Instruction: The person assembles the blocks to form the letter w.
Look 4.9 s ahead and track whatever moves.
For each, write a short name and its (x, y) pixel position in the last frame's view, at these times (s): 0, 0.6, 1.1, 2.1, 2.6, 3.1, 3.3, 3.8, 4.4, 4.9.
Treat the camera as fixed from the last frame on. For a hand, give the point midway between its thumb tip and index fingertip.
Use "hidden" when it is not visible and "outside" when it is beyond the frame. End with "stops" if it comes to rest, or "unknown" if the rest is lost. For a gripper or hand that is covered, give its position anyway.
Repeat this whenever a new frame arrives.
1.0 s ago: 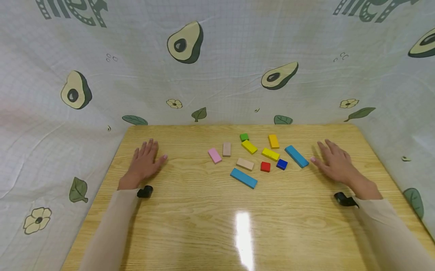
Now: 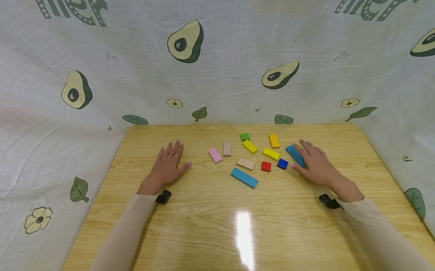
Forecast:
long light blue block: (245, 178) (245, 178) (245, 178) (245, 178) (243, 180) (241, 180) (239, 180) (236, 181) (230, 181) (203, 174)
left hand: (185, 155) (204, 163) (220, 173) (242, 186) (244, 187) (245, 186) (245, 187) (243, 186) (235, 186) (207, 179)
right hand: (296, 155) (280, 160) (268, 163) (254, 165) (250, 168) unknown

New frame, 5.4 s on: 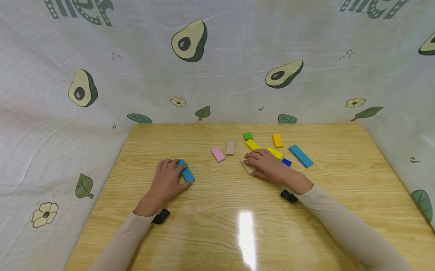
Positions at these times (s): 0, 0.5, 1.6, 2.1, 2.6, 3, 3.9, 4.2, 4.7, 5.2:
natural wood block: (248, 167) (247, 167) (231, 163) (217, 161) (207, 158) (199, 156) (186, 153) (183, 153) (180, 153) (179, 154)
right hand: (248, 169) (248, 169) (231, 165) (216, 164) (205, 160) (198, 158) (181, 152) (179, 152) stops

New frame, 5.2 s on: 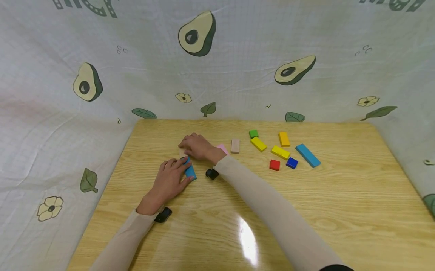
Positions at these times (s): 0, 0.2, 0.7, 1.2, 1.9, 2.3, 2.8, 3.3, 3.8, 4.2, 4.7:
small red square block: (275, 165) (275, 165) (275, 165) (275, 165) (275, 165) (275, 165) (275, 165) (275, 165) (276, 165) (275, 165) (261, 170)
left hand: (192, 172) (191, 172) (192, 172) (188, 164) unknown
right hand: (180, 150) (180, 151) (186, 148) (203, 146) (228, 150) (245, 153) (266, 159) (278, 165) (279, 168) (278, 167) (263, 173)

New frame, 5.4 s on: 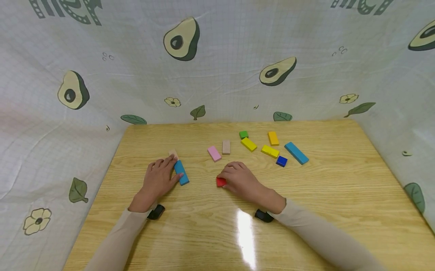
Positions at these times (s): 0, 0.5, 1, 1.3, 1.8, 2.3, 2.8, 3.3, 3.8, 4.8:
small red square block: (221, 182) (204, 186) (198, 187) (197, 186) (194, 185) stops
right hand: (221, 185) (204, 189) (197, 189) (196, 190) (193, 188) (191, 188) (196, 180) (213, 159) (215, 155) (213, 155)

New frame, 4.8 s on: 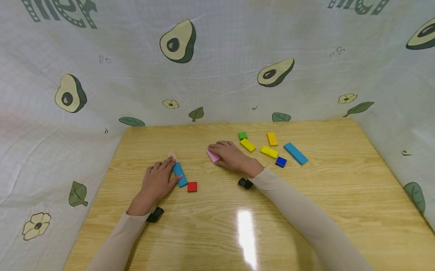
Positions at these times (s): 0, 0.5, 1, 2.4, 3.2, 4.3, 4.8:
pink block: (213, 156) (214, 159) (209, 163) (201, 173) stops
right hand: (211, 156) (212, 158) (207, 164) (200, 175) (210, 165) (226, 151) (226, 150)

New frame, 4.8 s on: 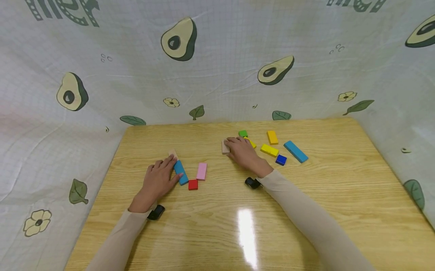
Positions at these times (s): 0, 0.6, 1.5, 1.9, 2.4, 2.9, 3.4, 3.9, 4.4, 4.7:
pale beige wood block: (225, 147) (225, 148) (209, 153) (204, 154) stops
left hand: (178, 169) (178, 168) (178, 169) (178, 169) (178, 169) (178, 169) (178, 169) (178, 168) (185, 166) (198, 166)
right hand: (227, 148) (226, 149) (209, 154) (204, 155) (204, 155) (204, 155) (204, 156) (212, 154) (225, 150) (235, 145)

